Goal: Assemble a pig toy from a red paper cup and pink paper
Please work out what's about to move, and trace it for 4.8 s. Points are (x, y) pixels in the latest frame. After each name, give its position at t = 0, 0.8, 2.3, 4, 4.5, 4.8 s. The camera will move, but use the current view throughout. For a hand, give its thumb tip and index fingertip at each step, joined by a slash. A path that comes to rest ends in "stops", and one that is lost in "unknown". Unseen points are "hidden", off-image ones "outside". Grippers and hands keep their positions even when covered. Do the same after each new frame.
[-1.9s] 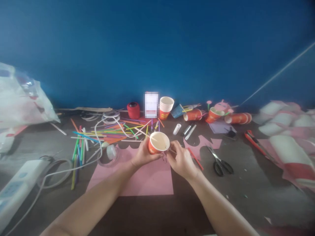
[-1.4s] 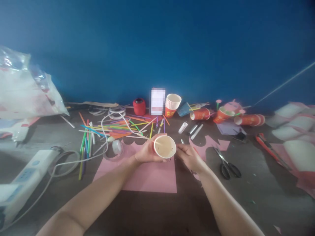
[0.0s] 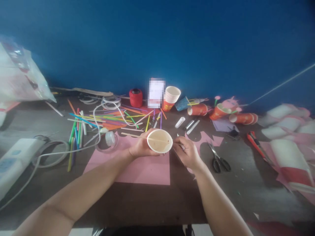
red paper cup: (159, 142) (148, 131) (160, 144) (148, 130) (156, 141) (151, 145)
wooden skewer: (168, 142) hidden (225, 137) stops
bundle of white straws: hidden (173, 140) (178, 126) (174, 130) (184, 131) (182, 140)
left hand: (163, 157)/(161, 132) (152, 139)/(150, 122) (159, 153)/(164, 141) (144, 129)/(154, 127) (154, 137)/(161, 135) (148, 133)/(159, 146)

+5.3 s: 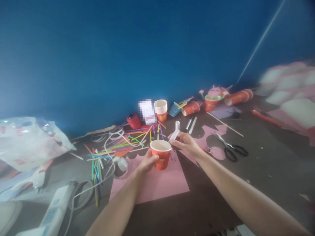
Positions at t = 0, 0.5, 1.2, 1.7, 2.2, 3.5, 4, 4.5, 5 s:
red paper cup: (161, 154) (162, 155) (160, 151) (165, 155) (162, 153) (156, 156) (153, 161) stops
bundle of white straws: (174, 136) (175, 136) (191, 130) (179, 142) (173, 147) (167, 147) (152, 140) (153, 140) (158, 140)
left hand: (157, 156)/(163, 145) (160, 159)/(165, 146) (164, 163)/(162, 144) (173, 166)/(166, 144) (173, 165)/(166, 143) (169, 155)/(165, 141) (157, 143)/(155, 144) (157, 144)/(155, 143) (164, 148)/(165, 145)
right hand: (171, 141)/(169, 139) (172, 139)/(170, 140) (190, 128)/(187, 126) (175, 146)/(171, 146) (171, 151)/(166, 151) (168, 152)/(166, 152) (175, 141)/(172, 140) (167, 150)/(164, 147) (165, 149)/(165, 150)

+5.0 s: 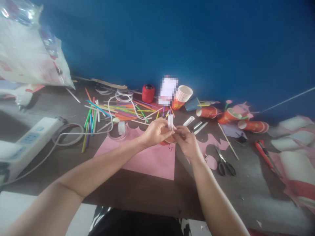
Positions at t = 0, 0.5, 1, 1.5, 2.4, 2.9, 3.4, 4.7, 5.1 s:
bundle of white straws: (170, 123) (167, 125) (167, 128) (166, 127) (163, 141) (165, 141) (165, 140) (167, 138) (170, 132)
left hand: (174, 132)/(175, 130) (173, 134)/(173, 132) (174, 135)/(173, 133) (174, 133)/(171, 132) (174, 141)/(175, 141) (174, 140)/(172, 140) (172, 141)/(171, 141) (172, 145)/(177, 137) (171, 137)/(173, 133)
right hand: (173, 134)/(171, 134) (177, 134)/(174, 131) (178, 135)/(173, 130) (179, 133)/(175, 132) (181, 143)/(178, 138) (180, 142)/(177, 138) (179, 143)/(175, 138) (179, 143)/(179, 143) (182, 144)/(181, 146)

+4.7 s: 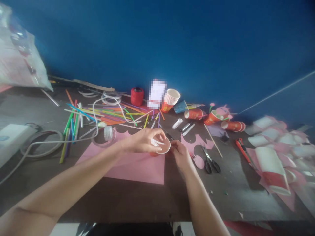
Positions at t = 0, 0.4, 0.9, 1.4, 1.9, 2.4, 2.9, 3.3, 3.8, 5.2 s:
bundle of white straws: (157, 142) (159, 136) (160, 133) (163, 134) (168, 134) (177, 139) (175, 146) (173, 149) (170, 150) (180, 143)
left hand: (161, 150)/(166, 141) (160, 141)/(162, 136) (162, 139)/(163, 132) (164, 141)/(164, 141) (164, 134)/(167, 128) (162, 136)/(164, 127) (159, 131)/(157, 133) (158, 131)/(156, 135) stops
right hand: (169, 147)/(169, 146) (171, 147)/(170, 149) (175, 150)/(173, 154) (174, 147)/(172, 139) (166, 142)/(165, 139) (173, 141)/(171, 141) (170, 144)/(169, 142) (170, 145)/(168, 142) (163, 145)/(162, 143) (166, 141)/(165, 139)

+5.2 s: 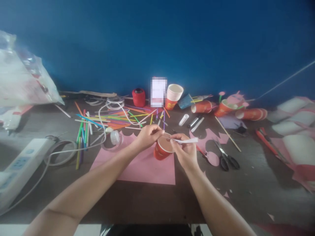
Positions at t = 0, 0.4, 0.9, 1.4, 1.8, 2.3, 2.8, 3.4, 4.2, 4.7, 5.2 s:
bundle of white straws: (187, 141) (187, 143) (184, 148) (181, 148) (181, 150) (177, 149) (176, 150) (174, 147) (175, 137) (173, 141) (174, 141)
left hand: (164, 131)/(162, 137) (163, 132)/(162, 136) (163, 133)/(163, 137) (163, 133)/(162, 136) (163, 133)/(161, 136) (163, 134)/(162, 138) (164, 133)/(163, 137) (165, 134)/(166, 137) (157, 135)/(160, 135) (164, 159)/(175, 130) (169, 160)/(176, 130)
right hand: (172, 140)/(171, 138) (172, 141)/(171, 141) (172, 143)/(171, 146) (170, 144)/(170, 148) (170, 144)/(170, 149) (168, 146)/(167, 149) (168, 148)/(162, 146) (166, 146)/(161, 142) (173, 141)/(173, 143) (171, 144)/(172, 145) (171, 145)/(170, 144)

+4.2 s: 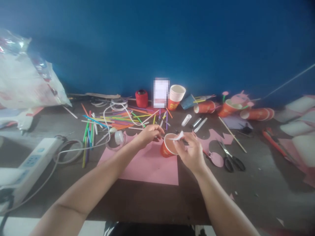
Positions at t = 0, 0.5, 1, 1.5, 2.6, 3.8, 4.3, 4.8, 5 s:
red paper cup: (169, 146) (170, 149) (171, 147) (171, 148) (172, 148) (172, 158) (175, 146) (174, 146) (173, 140)
bundle of white straws: (178, 137) (176, 141) (176, 141) (177, 144) (179, 146) (177, 138) (183, 135) (175, 128) (169, 120)
left hand: (160, 135)/(163, 135) (167, 158)/(177, 130) (172, 159)/(178, 130) (174, 158)/(179, 129) (174, 158)/(180, 129) (169, 168)/(179, 127) (176, 158)/(179, 125) (176, 154)/(177, 128) (175, 143)/(171, 122)
right hand: (176, 141)/(176, 142) (174, 143)/(174, 144) (174, 145)/(173, 143) (176, 147)/(173, 147) (176, 148)/(173, 149) (179, 142)/(174, 137) (181, 139)/(181, 140) (186, 138)/(183, 129) (196, 131)/(190, 126)

